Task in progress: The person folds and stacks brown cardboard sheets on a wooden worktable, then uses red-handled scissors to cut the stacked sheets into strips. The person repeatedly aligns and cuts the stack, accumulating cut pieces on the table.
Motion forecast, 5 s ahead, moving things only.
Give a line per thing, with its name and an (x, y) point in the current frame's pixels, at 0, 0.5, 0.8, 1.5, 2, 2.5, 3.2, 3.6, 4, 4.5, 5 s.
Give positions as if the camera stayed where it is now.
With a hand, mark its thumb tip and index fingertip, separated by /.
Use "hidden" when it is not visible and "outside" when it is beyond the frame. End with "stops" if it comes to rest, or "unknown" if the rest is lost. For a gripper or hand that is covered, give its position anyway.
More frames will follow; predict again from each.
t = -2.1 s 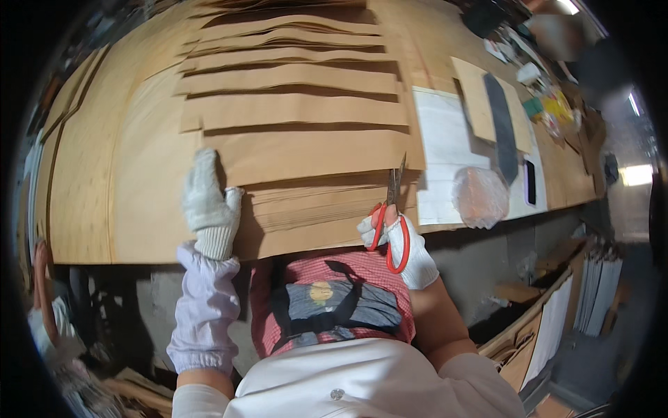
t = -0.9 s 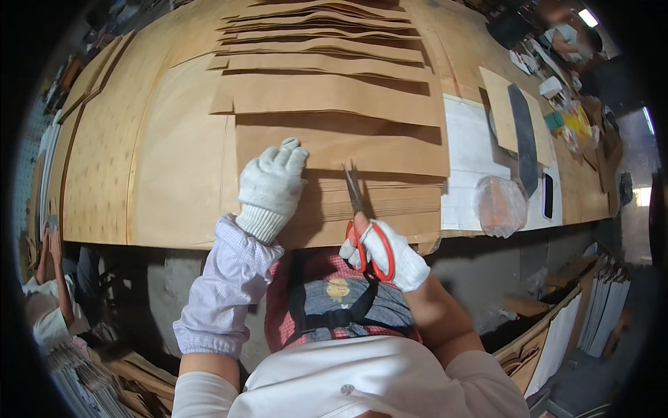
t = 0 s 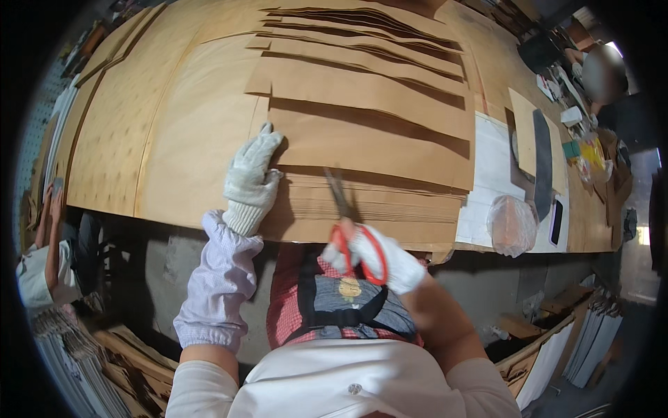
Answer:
red-handled scissors: (348, 224) (341, 230) (386, 228) (439, 225) (315, 213) (372, 234) (391, 236) (376, 215) (436, 229) (360, 225) (326, 222)
brown cardboard sheet: (371, 148) (370, 135) (368, 98) (368, 98) (368, 98) (368, 98) hidden hidden hidden hidden hidden
brown cardboard sheet: hidden hidden (367, 159) (376, 155) (366, 155) (373, 113) (361, 99) stops
left hand: (269, 172)/(273, 137) (268, 125)/(275, 94) (291, 153)/(296, 120) (308, 176)/(322, 144) (269, 175)/(275, 140) (254, 100)/(256, 71) (321, 181)/(329, 150) (319, 181)/(331, 148) (310, 180)/(327, 150) (269, 178)/(274, 142) (273, 148)/(286, 115)
right hand: (345, 219)/(338, 251) (332, 231)/(325, 251) (398, 216)/(377, 253) (435, 218)/(426, 240) (313, 206)/(310, 239) (369, 238)/(354, 258) (385, 231)/(378, 260) (375, 213)/(367, 242) (433, 221)/(422, 244) (360, 222)/(353, 247) (319, 224)/(312, 245)

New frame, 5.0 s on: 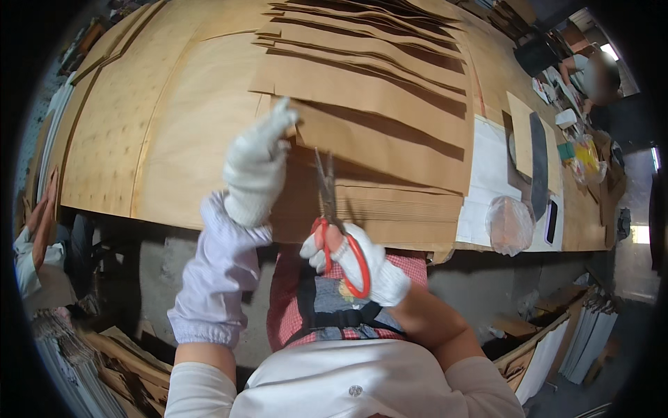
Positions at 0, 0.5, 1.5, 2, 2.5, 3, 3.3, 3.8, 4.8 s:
red-handled scissors: (331, 222) (386, 228) (396, 229) (338, 224) (389, 240) (437, 243) (440, 239) (301, 226) (382, 234)
brown cardboard sheet: (376, 148) (365, 114) (365, 114) (365, 114) hidden hidden hidden hidden hidden
brown cardboard sheet: hidden (367, 165) (367, 165) (376, 159) (354, 112) stops
brown cardboard sheet: hidden hidden hidden hidden (366, 170) (369, 169) (369, 170) (366, 166) (361, 124)
left hand: (277, 146)/(292, 112) (325, 189)/(331, 153) (272, 178)/(276, 141) (283, 146)/(293, 121) (321, 195)/(336, 158) (321, 197)/(341, 167) (302, 191)/(319, 154) (264, 194)/(280, 157) (332, 207)/(340, 167)
right hand: (325, 224)/(315, 245) (395, 215)/(376, 252) (396, 228)/(382, 252) (333, 230)/(321, 250) (400, 230)/(382, 267) (433, 240)/(418, 260) (439, 236)/(424, 252) (291, 223)/(294, 251) (386, 226)/(371, 260)

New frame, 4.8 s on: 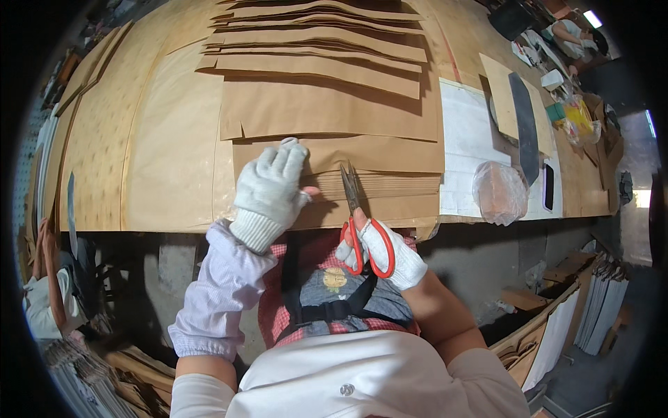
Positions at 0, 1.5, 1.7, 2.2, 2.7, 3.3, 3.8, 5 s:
red-handled scissors: (357, 215) (291, 221) (328, 224) (358, 220) (417, 217) (297, 217) (343, 221) (420, 211)
pile of notched brown sheets: (318, 44) (318, 44) (336, 24) (330, 8) hidden hidden hidden hidden
brown cardboard sheet: (339, 154) (332, 155) (321, 70) hidden hidden hidden hidden hidden
brown cardboard sheet: hidden hidden (316, 136) (333, 99) (343, 98) (335, 95) (330, 61) (335, 37)
brown cardboard sheet: hidden hidden hidden hidden hidden hidden (326, 154) (349, 124)
left hand: (304, 193)/(304, 152) (246, 164)/(249, 134) (213, 29)/(226, 14) (299, 189)/(308, 145) (291, 176)/(303, 148) (249, 181)/(247, 148) (212, 111)/(219, 78) (291, 179)/(301, 149)
right hand: (360, 206)/(349, 243) (280, 227)/(286, 249) (331, 236)/(323, 260) (365, 209)/(349, 248) (415, 212)/(403, 235) (290, 215)/(294, 245) (337, 224)/(328, 246) (417, 208)/(408, 231)

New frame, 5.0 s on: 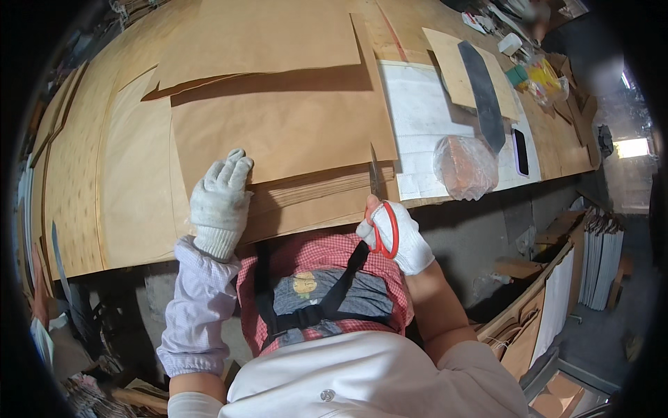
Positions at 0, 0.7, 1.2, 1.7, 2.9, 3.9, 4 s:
red-handled scissors: (378, 201) (241, 234) (321, 231) (339, 231) (281, 231) (315, 225) (316, 223)
brown cardboard sheet: (282, 127) (264, 137) (257, 19) hidden hidden hidden hidden
brown cardboard sheet: hidden hidden (275, 115) (275, 103) (263, 77) (252, 17) (252, 17)
left hand: (242, 192)/(244, 162) (198, 202)/(198, 168) (181, 113)/(176, 87) (246, 193)/(248, 164) (171, 127)/(160, 96) (261, 201)/(251, 165) (261, 201)/(251, 166)
right hand: (373, 197)/(369, 223) (225, 236)/(241, 260) (326, 217)/(313, 261) (330, 233)/(335, 245) (275, 244)/(272, 263) (325, 199)/(312, 248) (327, 198)/(311, 249)

